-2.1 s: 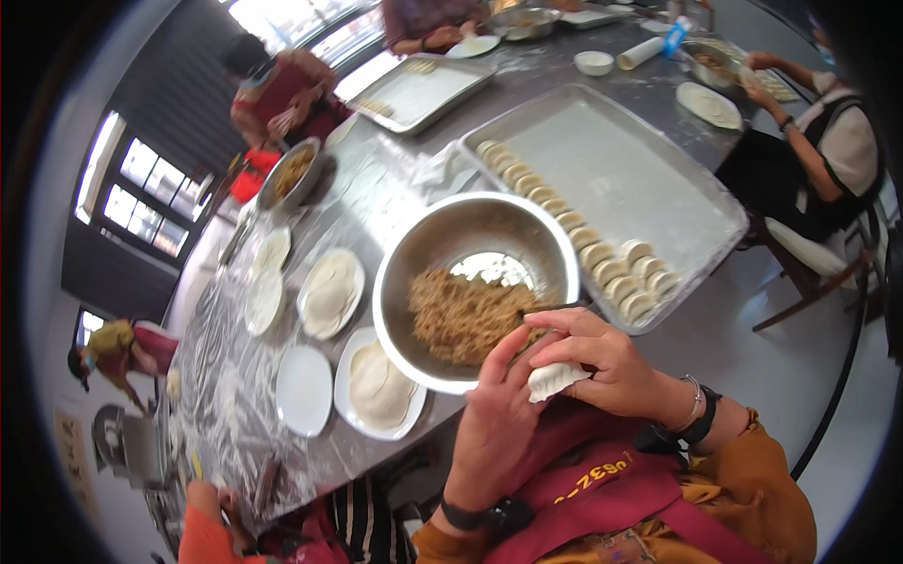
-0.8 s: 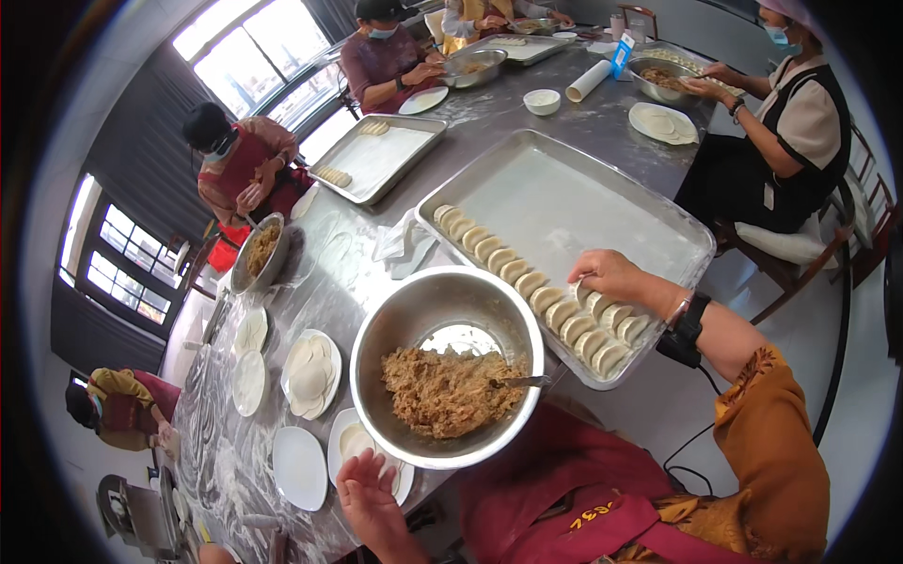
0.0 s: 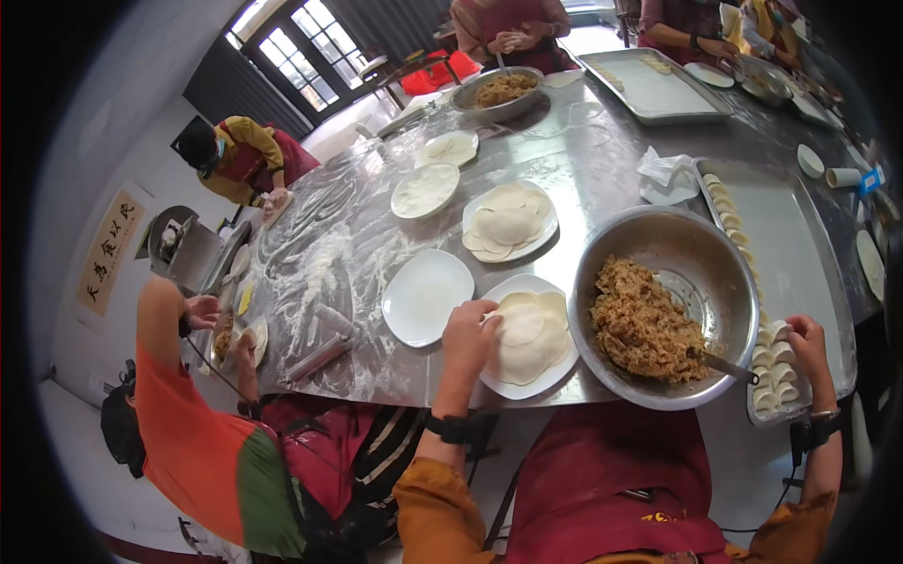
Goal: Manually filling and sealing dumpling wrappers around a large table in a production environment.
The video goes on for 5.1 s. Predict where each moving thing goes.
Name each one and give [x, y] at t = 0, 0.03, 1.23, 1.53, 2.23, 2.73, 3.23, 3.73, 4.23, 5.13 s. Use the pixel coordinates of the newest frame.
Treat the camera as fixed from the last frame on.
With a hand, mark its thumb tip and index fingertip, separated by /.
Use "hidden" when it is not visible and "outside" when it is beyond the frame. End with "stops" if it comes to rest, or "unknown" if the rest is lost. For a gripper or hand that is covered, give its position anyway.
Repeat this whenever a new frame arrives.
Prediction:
metal filling spatula: [728, 368] [728, 368] [728, 368] [728, 368] [721, 347] [722, 355] [714, 333] [683, 364] [652, 389] [727, 347]
dumpling wrapper: hidden hidden hidden [518, 317] [508, 345] [526, 363] [558, 361] [622, 338] [629, 351] [577, 359]
left hand: [498, 319]/[492, 307] [501, 317]/[496, 307] [493, 310]/[488, 306] [511, 309]/[509, 299] [495, 351]/[498, 328] [500, 369]/[512, 346] [524, 368]/[540, 336] [571, 336]/[611, 314] [567, 345]/[618, 327] [526, 354]/[568, 331]
right hand: [790, 333]/[787, 323] [789, 332]/[786, 324] [787, 333]/[785, 322] [772, 375]/[777, 352] [736, 350]/[733, 344] [727, 352]/[723, 348] [722, 329]/[714, 328] [710, 400]/[706, 385] [671, 440]/[666, 428] [759, 352]/[748, 347]

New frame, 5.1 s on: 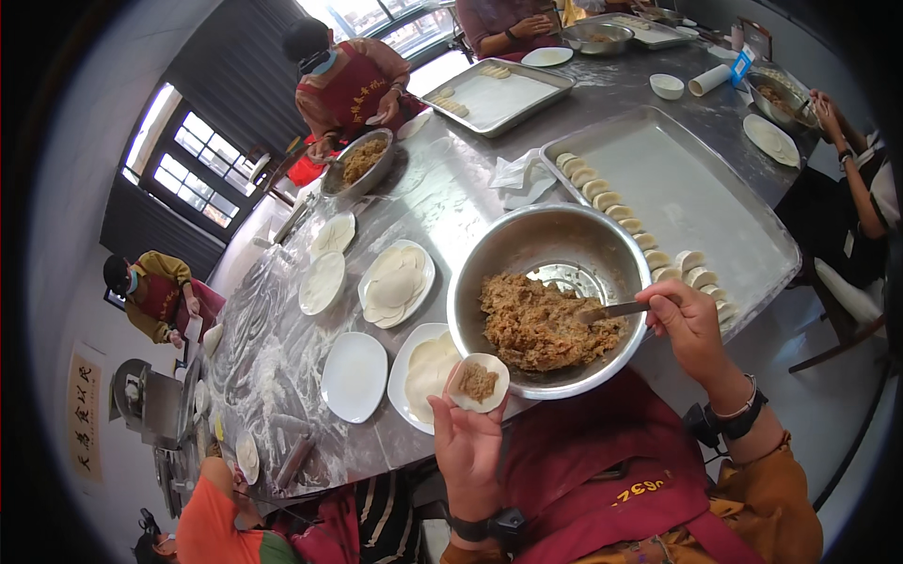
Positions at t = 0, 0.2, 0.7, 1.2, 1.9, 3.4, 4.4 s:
metal filling spatula: [615, 310] [618, 322] [632, 321] stops
dumpling wrapper: [478, 382] [520, 385] [574, 394] [569, 403] [556, 394] [564, 401] [567, 410]
left hand: [427, 397]/[463, 362] [467, 390]/[506, 362] [519, 387]/[567, 361] [582, 412]/[575, 374] [561, 412]/[546, 377] [570, 408]/[560, 380] [580, 422]/[571, 389]
right hand: [653, 299]/[641, 299] [640, 319]/[634, 314] [604, 407]/[599, 401] [579, 391]/[581, 387] [582, 396]/[581, 379] [583, 400]/[586, 389] [585, 404]/[591, 394]

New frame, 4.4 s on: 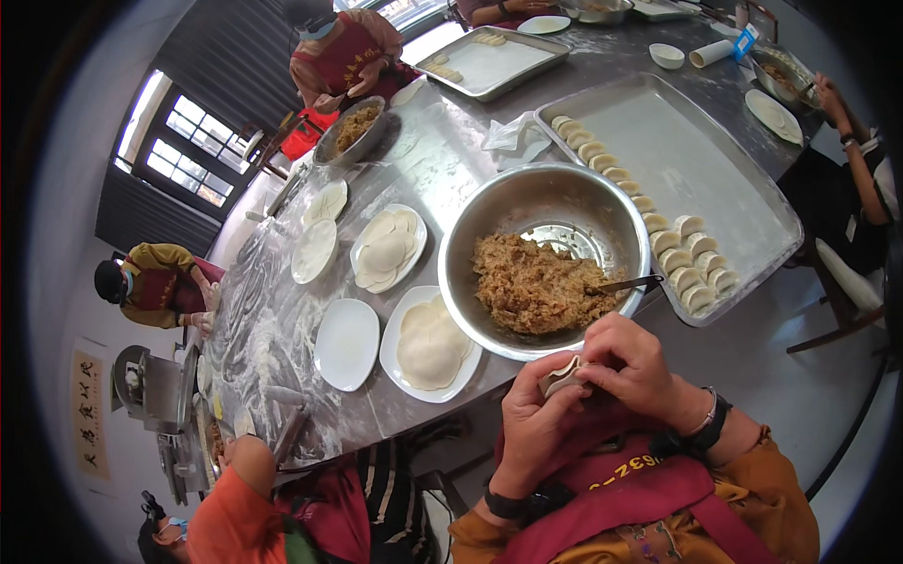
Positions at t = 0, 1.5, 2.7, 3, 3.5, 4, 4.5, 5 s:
dumpling wrapper: [563, 376] [571, 368] [581, 370] [592, 371] [588, 372] [593, 368] [592, 372] [605, 380]
left hand: [576, 390]/[568, 355] [577, 383]/[570, 349] [577, 377]/[569, 343] [588, 383]/[583, 346] [577, 376]/[574, 343] [592, 384]/[577, 336] [592, 385]/[563, 333] [602, 389]/[600, 354]
right hand: [582, 370]/[588, 360] [587, 366]/[595, 356] [588, 372]/[597, 361] [593, 370]/[600, 357] [585, 370]/[594, 359] [592, 363]/[597, 352] [587, 379]/[578, 343] [590, 385]/[582, 376]

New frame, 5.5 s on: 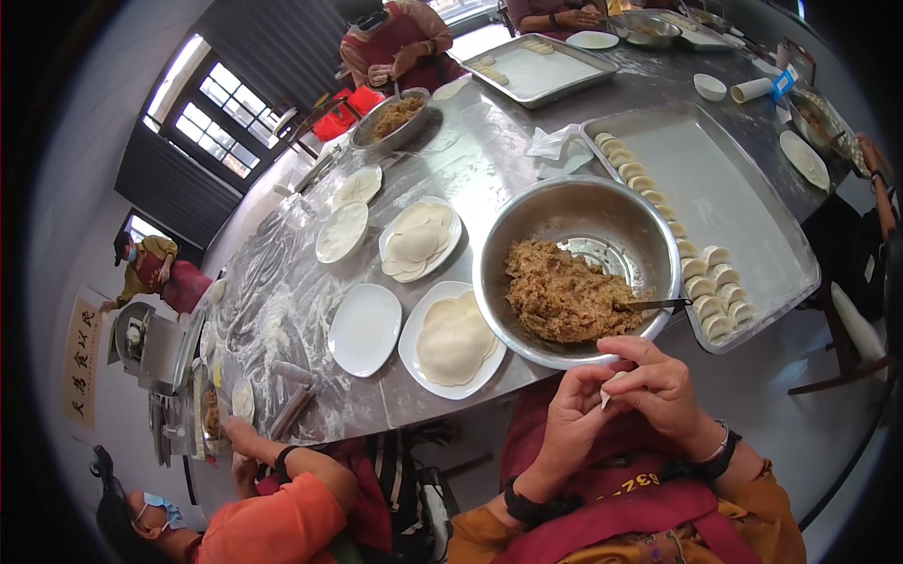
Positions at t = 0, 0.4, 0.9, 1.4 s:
left hand: [620, 397]/[611, 373] [620, 403]/[605, 365] [589, 379]/[616, 352] [583, 379]/[622, 354]
right hand: [616, 395]/[610, 387] [618, 388]/[614, 370] [629, 371]/[616, 358] [633, 379]/[627, 352]

